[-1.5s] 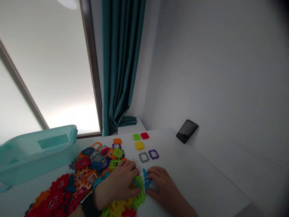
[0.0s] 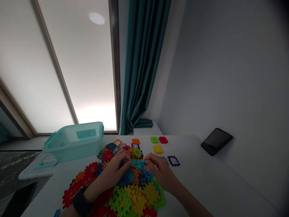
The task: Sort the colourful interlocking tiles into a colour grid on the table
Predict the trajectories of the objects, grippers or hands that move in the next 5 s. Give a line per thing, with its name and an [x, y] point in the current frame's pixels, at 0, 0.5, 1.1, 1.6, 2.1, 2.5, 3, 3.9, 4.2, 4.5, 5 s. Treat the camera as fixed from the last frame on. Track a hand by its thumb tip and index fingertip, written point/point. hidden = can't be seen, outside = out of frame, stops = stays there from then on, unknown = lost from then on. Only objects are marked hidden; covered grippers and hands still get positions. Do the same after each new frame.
light blue triangular tile: [138, 165] [126, 165] [130, 168] [127, 168] [125, 170] [129, 164] [128, 171] [131, 169] [127, 165] [128, 168] [128, 170]
left hand: [130, 160]/[129, 166] [119, 156]/[116, 165] [122, 169]/[125, 167] [118, 166]/[123, 164] [118, 164]/[123, 162] [123, 168]/[123, 163] [122, 168]/[124, 170] [127, 168]/[125, 171] [124, 163]/[122, 167] [125, 166]/[121, 169] [126, 170]/[123, 173]
right hand: [145, 161]/[144, 167] [133, 162]/[132, 165] [139, 165]/[134, 164] [137, 168]/[132, 166] [134, 173]/[130, 171] [135, 170]/[133, 168] [134, 168]/[136, 174] [135, 170]/[133, 172] [133, 178]/[127, 181] [133, 180]/[129, 164] [136, 183]/[128, 168]

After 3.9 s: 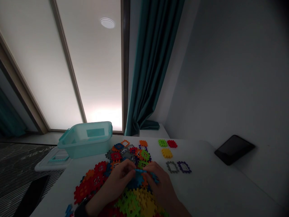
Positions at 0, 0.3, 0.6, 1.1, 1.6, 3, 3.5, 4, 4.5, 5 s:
light blue triangular tile: [141, 172] [137, 167] [138, 170] [137, 172] [139, 173] [159, 180] [181, 191] [183, 189] stops
left hand: [137, 170]/[135, 173] [134, 165]/[131, 168] [135, 167]/[130, 171] [135, 172]/[132, 174] [131, 174]/[134, 173] [141, 181]/[147, 180] [165, 202]/[171, 194] [179, 216]/[178, 198] [179, 211]/[178, 195] [176, 211]/[176, 196]
right hand: [145, 173]/[143, 174] [142, 180]/[137, 183] [142, 183]/[138, 166] [145, 186]/[137, 170] [146, 187]/[139, 171] [163, 196]/[156, 175] [187, 208]/[177, 191] [183, 197]/[178, 190] stops

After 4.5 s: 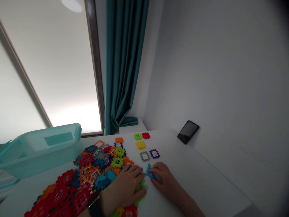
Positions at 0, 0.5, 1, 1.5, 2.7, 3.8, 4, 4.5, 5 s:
lime green window tile: [117, 162] [117, 162] [117, 162] hidden [117, 160] [108, 172] [106, 173] [111, 171] [107, 169]
left hand: [147, 194]/[148, 180] [145, 194]/[146, 181] [145, 194]/[145, 182] [123, 185]/[129, 176] [102, 173]/[108, 168] [103, 178]/[103, 174] [101, 175]/[100, 179] [103, 182]/[106, 162] [104, 179]/[102, 167]
right hand: [153, 180]/[148, 176] [152, 181]/[147, 176] [153, 182]/[147, 175] [143, 174]/[138, 171] [123, 167]/[118, 159] [115, 177]/[112, 166] [115, 178]/[111, 173] [117, 166]/[117, 171] [113, 172]/[114, 164]

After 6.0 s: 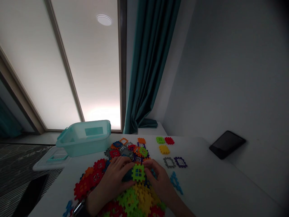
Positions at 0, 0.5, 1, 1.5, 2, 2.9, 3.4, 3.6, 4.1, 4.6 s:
lime green window tile: [139, 173] [137, 171] [137, 176] [137, 173] [137, 171] [149, 157] [156, 142] [158, 139] [160, 139] [160, 140]
left hand: [134, 180]/[134, 166] [134, 177]/[133, 169] [132, 169]/[129, 180] [132, 177]/[132, 173] [134, 181]/[131, 168] [141, 161]/[145, 154] [152, 145]/[152, 141] [155, 141]/[155, 138] [157, 139]/[156, 136] [157, 140]/[157, 137]
right hand: [145, 169]/[142, 168] [145, 176]/[139, 175] [141, 171]/[141, 175] [144, 177]/[138, 179] [145, 177]/[142, 176] [157, 163]/[153, 161] [173, 154]/[169, 148] [176, 153]/[172, 147] stops

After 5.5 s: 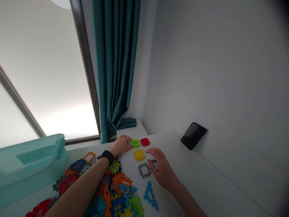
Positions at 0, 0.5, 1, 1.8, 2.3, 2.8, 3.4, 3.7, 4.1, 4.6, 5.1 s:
solid orange square tile: [119, 180] [119, 180] [119, 180] [119, 180] [119, 180] [118, 177] [99, 207] [96, 215] [96, 210] [92, 204] [90, 207]
left hand: [132, 146]/[132, 141] [131, 146]/[131, 140] [122, 162]/[124, 156] [80, 205]/[89, 192] [84, 216]/[92, 202] [84, 215]/[94, 202] outside/[93, 199] outside/[94, 207] outside/[89, 204] outside/[81, 200] outside/[81, 202]
right hand: [151, 160]/[145, 153] [150, 161]/[145, 153] [144, 165]/[139, 159] [122, 180]/[118, 177] [115, 180]/[119, 165] [117, 178]/[118, 166] [109, 213]/[93, 200] outside/[87, 210] outside/[91, 200] [105, 208]/[99, 195] [106, 209]/[97, 197]

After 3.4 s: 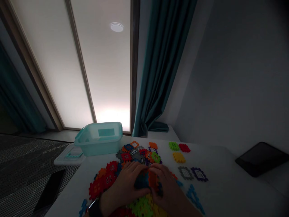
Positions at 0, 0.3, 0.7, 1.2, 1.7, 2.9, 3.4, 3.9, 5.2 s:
solid orange square tile: [152, 180] [151, 184] [150, 180] [147, 175] [147, 176] [145, 174] [149, 176] [151, 184] [147, 172]
left hand: [147, 193]/[148, 171] [149, 200]/[148, 178] [143, 190]/[145, 174] [139, 183]/[142, 168] [139, 182]/[142, 169] [138, 180]/[142, 167] [145, 186]/[142, 174] [143, 191]/[148, 175] [146, 182]/[142, 169]
right hand: [158, 189]/[149, 172] [158, 193]/[146, 176] [155, 190]/[148, 172] [155, 183]/[151, 171] [156, 184]/[150, 172] [154, 183]/[148, 171] [155, 174]/[153, 176] [155, 177]/[154, 174] [157, 179]/[151, 179]

